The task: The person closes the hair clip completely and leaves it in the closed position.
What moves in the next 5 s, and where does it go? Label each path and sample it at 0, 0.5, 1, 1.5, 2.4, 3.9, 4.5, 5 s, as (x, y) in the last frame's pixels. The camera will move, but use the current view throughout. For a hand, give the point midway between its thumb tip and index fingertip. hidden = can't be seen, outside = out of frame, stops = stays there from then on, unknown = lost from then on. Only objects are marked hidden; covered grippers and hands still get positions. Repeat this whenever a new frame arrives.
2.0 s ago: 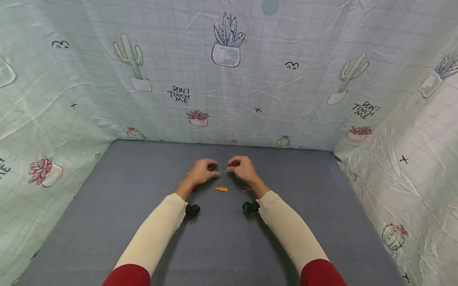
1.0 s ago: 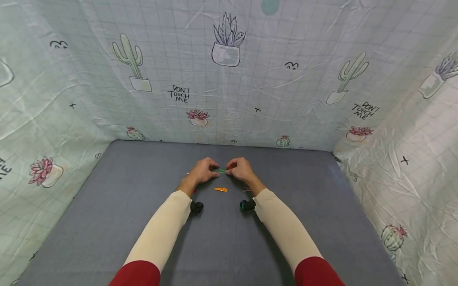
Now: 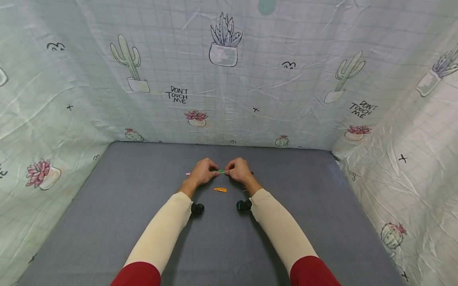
green hair clip: (222, 171) (223, 170) (224, 165) (224, 162) (226, 154) stops
left hand: (218, 171) (219, 169) (219, 165) (219, 162) (221, 154) stops
right hand: (224, 173) (225, 170) (226, 166) (227, 162) (229, 155) stops

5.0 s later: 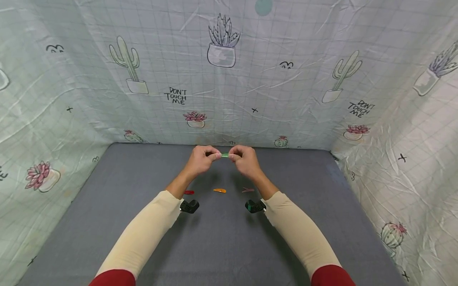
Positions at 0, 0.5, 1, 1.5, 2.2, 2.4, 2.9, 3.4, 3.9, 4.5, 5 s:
green hair clip: (225, 155) (224, 156) (224, 154) (226, 155) (225, 155) (225, 156) (224, 158) (223, 160) (222, 162) (222, 165) (220, 167)
left hand: (219, 156) (219, 156) (218, 155) (219, 155) (219, 156) (219, 157) (218, 159) (217, 162) (217, 163) (216, 166) (215, 168)
right hand: (228, 156) (227, 156) (226, 155) (226, 157) (225, 157) (224, 157) (223, 160) (222, 163) (221, 165) (221, 167) (220, 168)

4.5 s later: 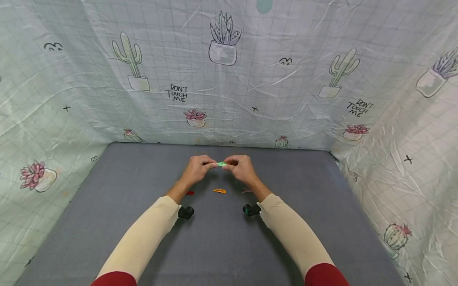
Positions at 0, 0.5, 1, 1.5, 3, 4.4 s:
green hair clip: (222, 164) (221, 166) (221, 168) (220, 171) (219, 174) hidden
left hand: (216, 165) (215, 167) (215, 168) (215, 172) (213, 174) (232, 177)
right hand: (221, 166) (220, 168) (220, 169) (219, 173) (219, 175) (237, 177)

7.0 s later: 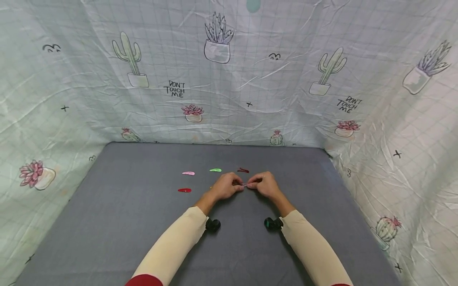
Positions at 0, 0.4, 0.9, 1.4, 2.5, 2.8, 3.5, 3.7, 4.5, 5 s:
pink hair clip: (245, 185) (246, 183) (247, 176) (249, 172) (250, 165) stops
left hand: (242, 186) (242, 182) (243, 178) (245, 173) (246, 168) (245, 167) stops
right hand: (245, 185) (246, 182) (248, 176) (250, 171) (252, 166) stops

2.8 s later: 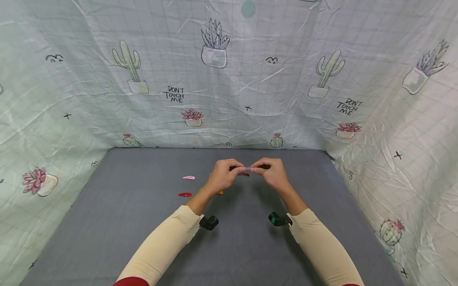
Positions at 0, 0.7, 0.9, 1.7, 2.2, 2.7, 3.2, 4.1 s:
right hand: (249, 168) (249, 171) (248, 171) (248, 171) (248, 171) (251, 169) (251, 170) (247, 178)

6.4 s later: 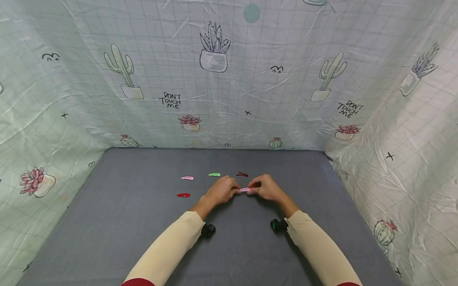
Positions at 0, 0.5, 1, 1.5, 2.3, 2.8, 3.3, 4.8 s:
left hand: (239, 192) (239, 193) (239, 193) (239, 192) (237, 177) stops
right hand: (246, 192) (245, 193) (245, 193) (246, 193) (248, 179) (248, 175) stops

